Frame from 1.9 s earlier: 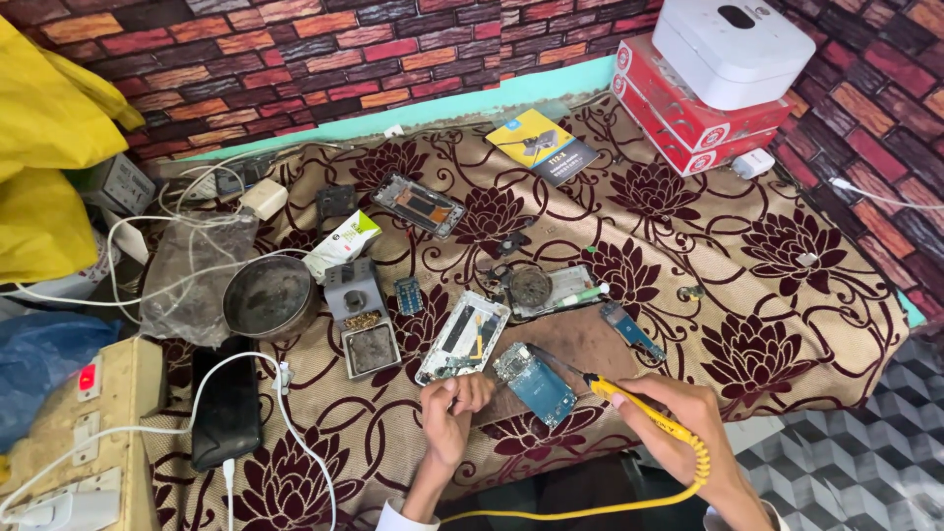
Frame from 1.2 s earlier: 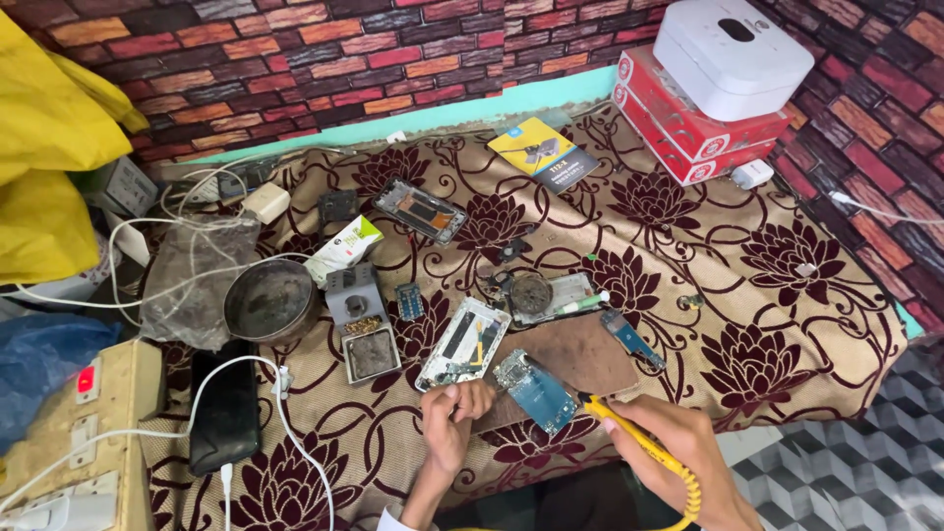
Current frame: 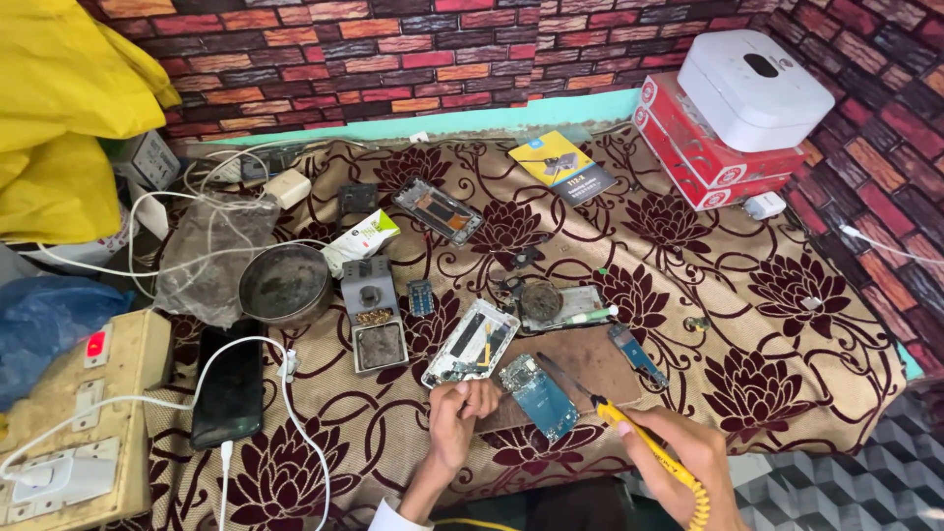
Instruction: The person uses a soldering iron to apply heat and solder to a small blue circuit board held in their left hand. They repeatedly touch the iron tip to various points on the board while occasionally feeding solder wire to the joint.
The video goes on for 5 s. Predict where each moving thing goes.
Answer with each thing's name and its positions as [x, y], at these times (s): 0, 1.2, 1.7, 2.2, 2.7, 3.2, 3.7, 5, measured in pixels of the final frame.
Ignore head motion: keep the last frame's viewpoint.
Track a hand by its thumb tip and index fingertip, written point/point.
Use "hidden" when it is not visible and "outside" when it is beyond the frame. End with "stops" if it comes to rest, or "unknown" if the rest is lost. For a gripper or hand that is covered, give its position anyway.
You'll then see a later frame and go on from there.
yellow soldering iron: [622, 422] [615, 427] [624, 427] [624, 422] [622, 421] [618, 404] [611, 403] [623, 401]
right hand: [626, 428]/[627, 415] [618, 436]/[620, 426] [626, 431]/[627, 420] [635, 426]/[633, 432] [630, 429]/[626, 423] [625, 398]/[632, 419] [612, 407]/[622, 419] [634, 405]/[629, 407]

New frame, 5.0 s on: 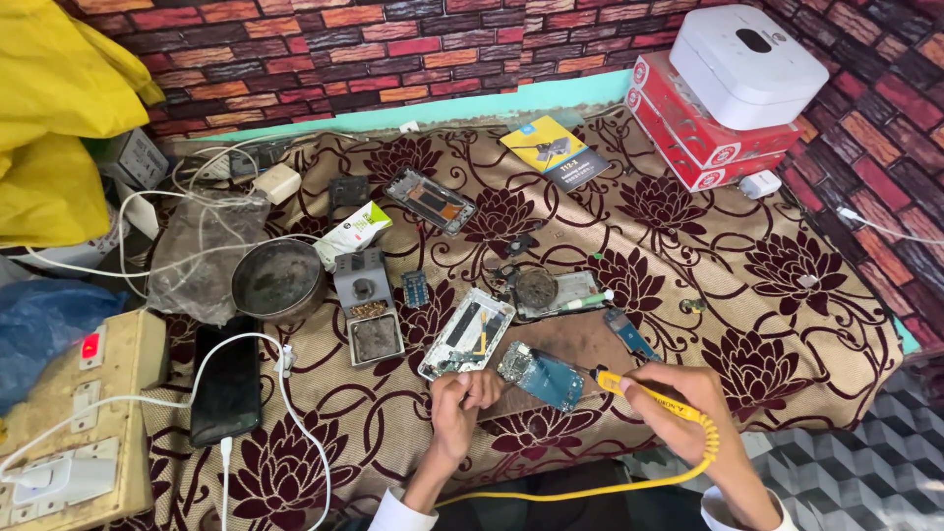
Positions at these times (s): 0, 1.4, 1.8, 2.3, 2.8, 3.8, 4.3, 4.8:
left hand: [461, 378]/[464, 407] [464, 377]/[466, 407] [465, 376]/[467, 405] [454, 365]/[462, 401] [467, 338]/[475, 368] [469, 327]/[474, 360] [472, 325]/[477, 358] [474, 329]/[481, 361]
right hand: [631, 390]/[626, 392] [615, 382]/[614, 379] [625, 367]/[623, 376] [619, 379]/[619, 378] [621, 383]/[619, 383] [629, 374]/[624, 379] [619, 386]/[616, 384] [621, 399]/[618, 394]

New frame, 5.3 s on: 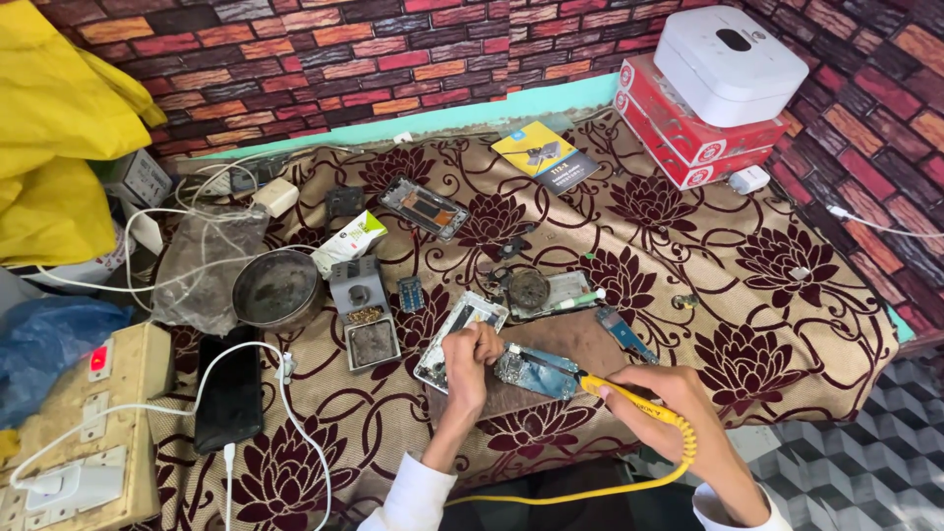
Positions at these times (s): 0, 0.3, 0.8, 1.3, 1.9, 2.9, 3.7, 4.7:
yellow soldering iron: [605, 389] [606, 390] [609, 387] [606, 391] [614, 374] [615, 371] [662, 362] [597, 392]
right hand: [608, 395]/[604, 386] [604, 408]/[598, 390] [610, 387]/[618, 397] [607, 393]/[611, 396] [625, 364]/[629, 392] [627, 364]/[625, 381] [672, 379]/[670, 356] [594, 396]/[596, 386]

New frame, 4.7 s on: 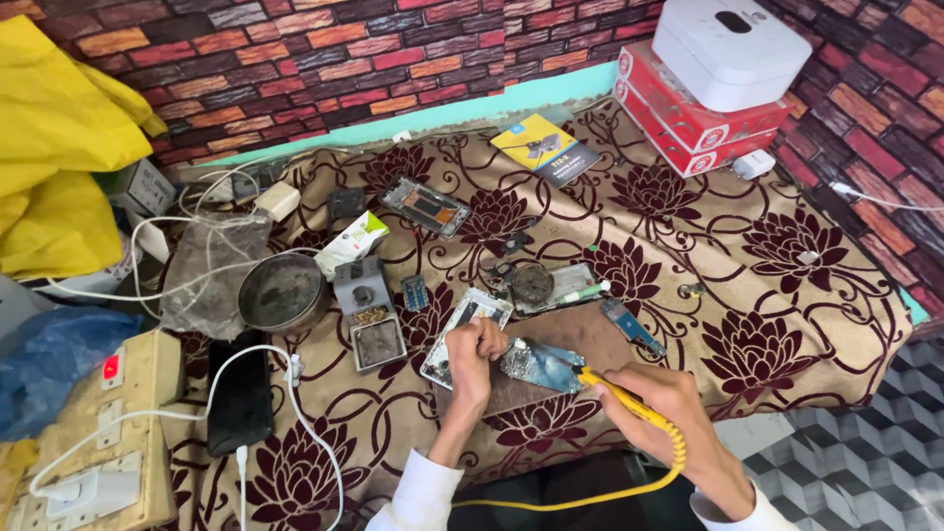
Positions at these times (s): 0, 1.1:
yellow soldering iron: [603, 386] [595, 405]
right hand: [600, 391]/[602, 381] [594, 417]/[597, 410]

